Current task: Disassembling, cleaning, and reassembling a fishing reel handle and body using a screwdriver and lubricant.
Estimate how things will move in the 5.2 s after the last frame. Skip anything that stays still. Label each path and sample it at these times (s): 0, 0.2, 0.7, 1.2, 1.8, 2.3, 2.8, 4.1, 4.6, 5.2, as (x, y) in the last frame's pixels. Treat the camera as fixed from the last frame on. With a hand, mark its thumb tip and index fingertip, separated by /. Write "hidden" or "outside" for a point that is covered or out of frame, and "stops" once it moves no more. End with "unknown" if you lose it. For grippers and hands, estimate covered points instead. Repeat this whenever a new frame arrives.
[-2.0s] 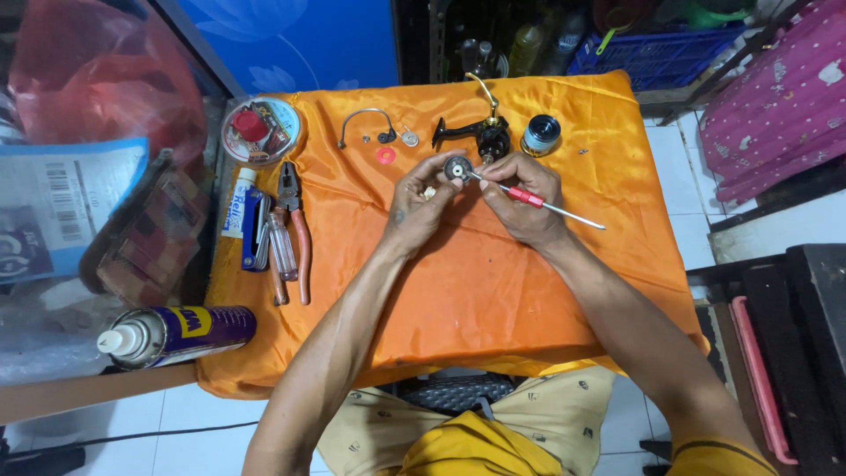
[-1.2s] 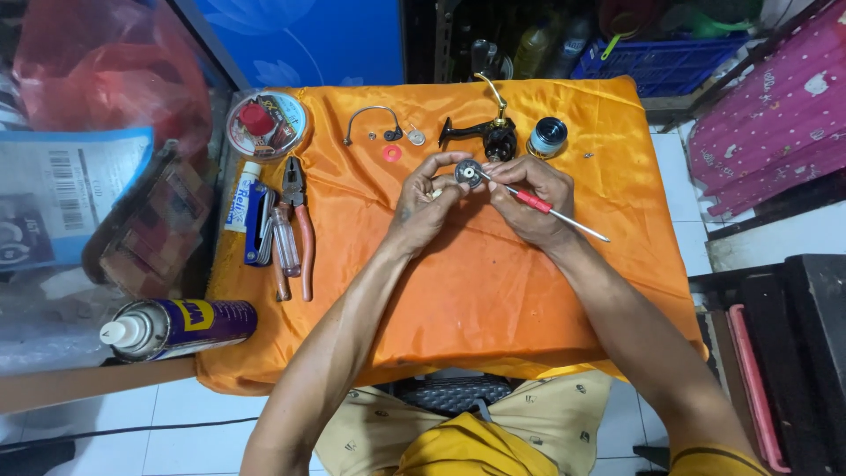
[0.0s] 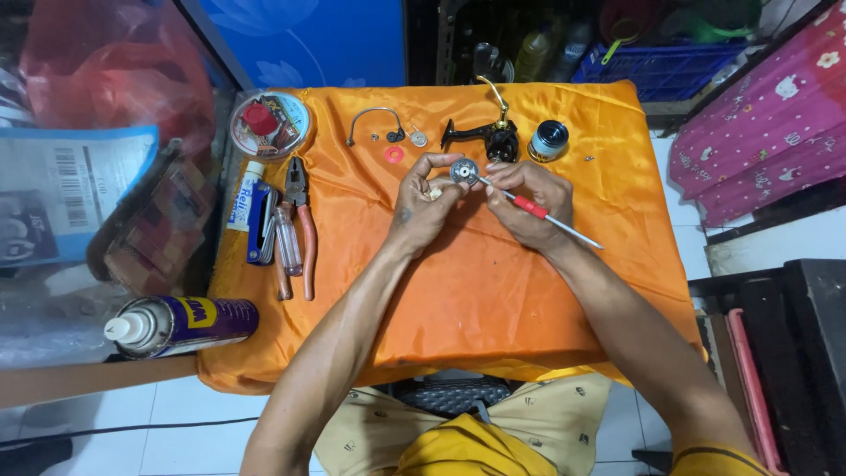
red-grip screwdriver: (530, 208) (528, 207) (529, 210) (534, 206) (529, 210) (536, 205) (529, 210) (606, 181) (580, 228) (580, 228)
WD-40 spray can: (189, 324) (189, 324) (189, 324) (189, 324) (189, 324) (189, 324) (189, 324) (189, 324) (189, 324) (235, 261)
left hand: (469, 185)/(463, 153) (468, 185)/(463, 153) (470, 185)/(465, 152) (470, 186)/(465, 153) (465, 182)/(472, 158) (463, 184)/(474, 169) (464, 182)/(475, 170) (463, 183)/(467, 168) (461, 177)/(466, 167) (471, 190)/(476, 177)
right hand: (483, 188)/(497, 187) (482, 188)/(495, 189) (479, 192)/(492, 190) (484, 190)/(497, 190) (477, 195)/(490, 195) (489, 182)/(498, 185) (487, 187)/(495, 190) (596, 180)/(607, 162) (374, 263)/(344, 214) (218, 331)/(214, 239)

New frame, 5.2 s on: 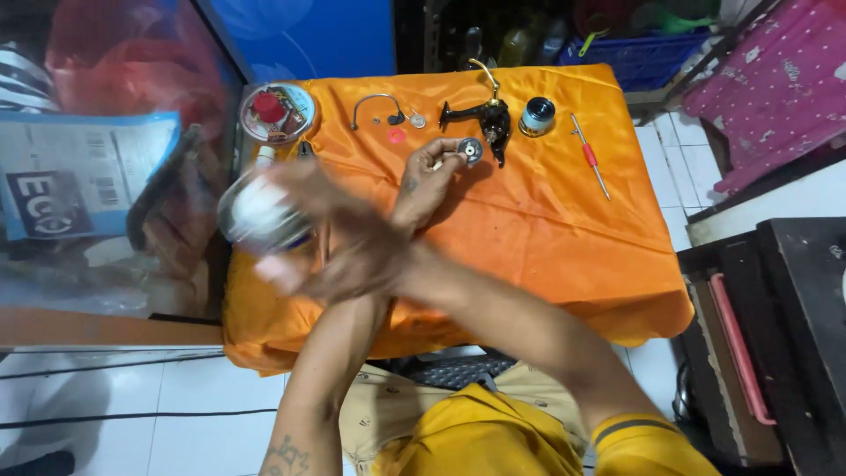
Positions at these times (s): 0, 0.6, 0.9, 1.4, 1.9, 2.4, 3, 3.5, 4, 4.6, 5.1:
WD-40 spray can: (268, 218) (537, 184) (539, 185) (537, 183) (541, 180) (542, 179) (542, 174) (417, 151) (204, 303) (205, 286) (205, 286)
right hand: (263, 273)/(262, 182) (498, 181)/(486, 134) (497, 180)/(485, 133) (498, 177)/(482, 134) (501, 176)/(485, 131) (501, 176)/(484, 130) (501, 176)/(484, 131) (390, 179)/(391, 94) (186, 340)/(160, 281) (232, 332)/(196, 224) (577, 169)/(593, 147)

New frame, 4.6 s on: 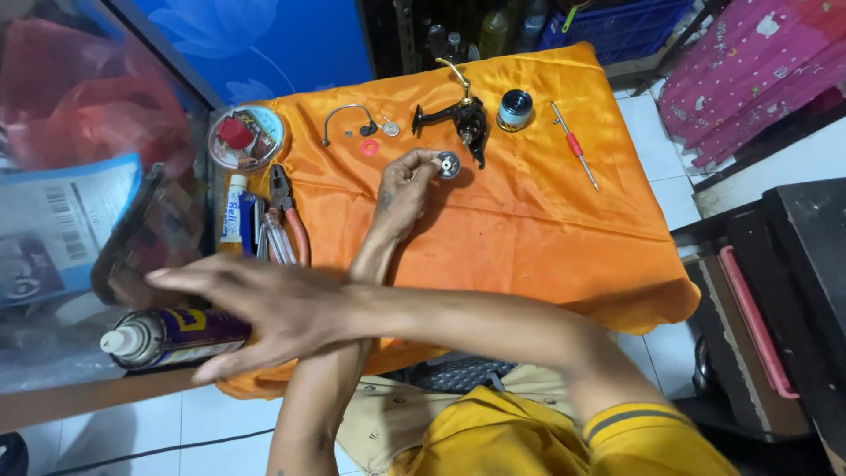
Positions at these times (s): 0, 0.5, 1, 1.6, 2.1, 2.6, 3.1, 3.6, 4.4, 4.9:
round metal reel gear: (447, 164) (451, 163) (452, 163) (442, 158) (444, 158) (424, 143) (433, 147) stops
red-grip screwdriver: (574, 144) (578, 142) (564, 122) (605, 44) (520, 109) (503, 164) (495, 164) (492, 167) stops
left hand: (436, 161)/(444, 163) (441, 164)/(447, 159) (458, 173)/(454, 155) (444, 166)/(447, 154) (444, 167)/(448, 141) (427, 154)/(424, 133) (434, 157)/(432, 132) (439, 156)/(435, 137) stops
right hand: (209, 384)/(156, 280) (563, 161)/(578, 136) (553, 134)/(562, 115) (586, 48)/(572, 57) (491, 104)/(465, 117) (466, 159)/(464, 139) (460, 158)/(459, 152) (463, 159)/(456, 159) (459, 165)/(460, 165) (459, 165)/(462, 167)

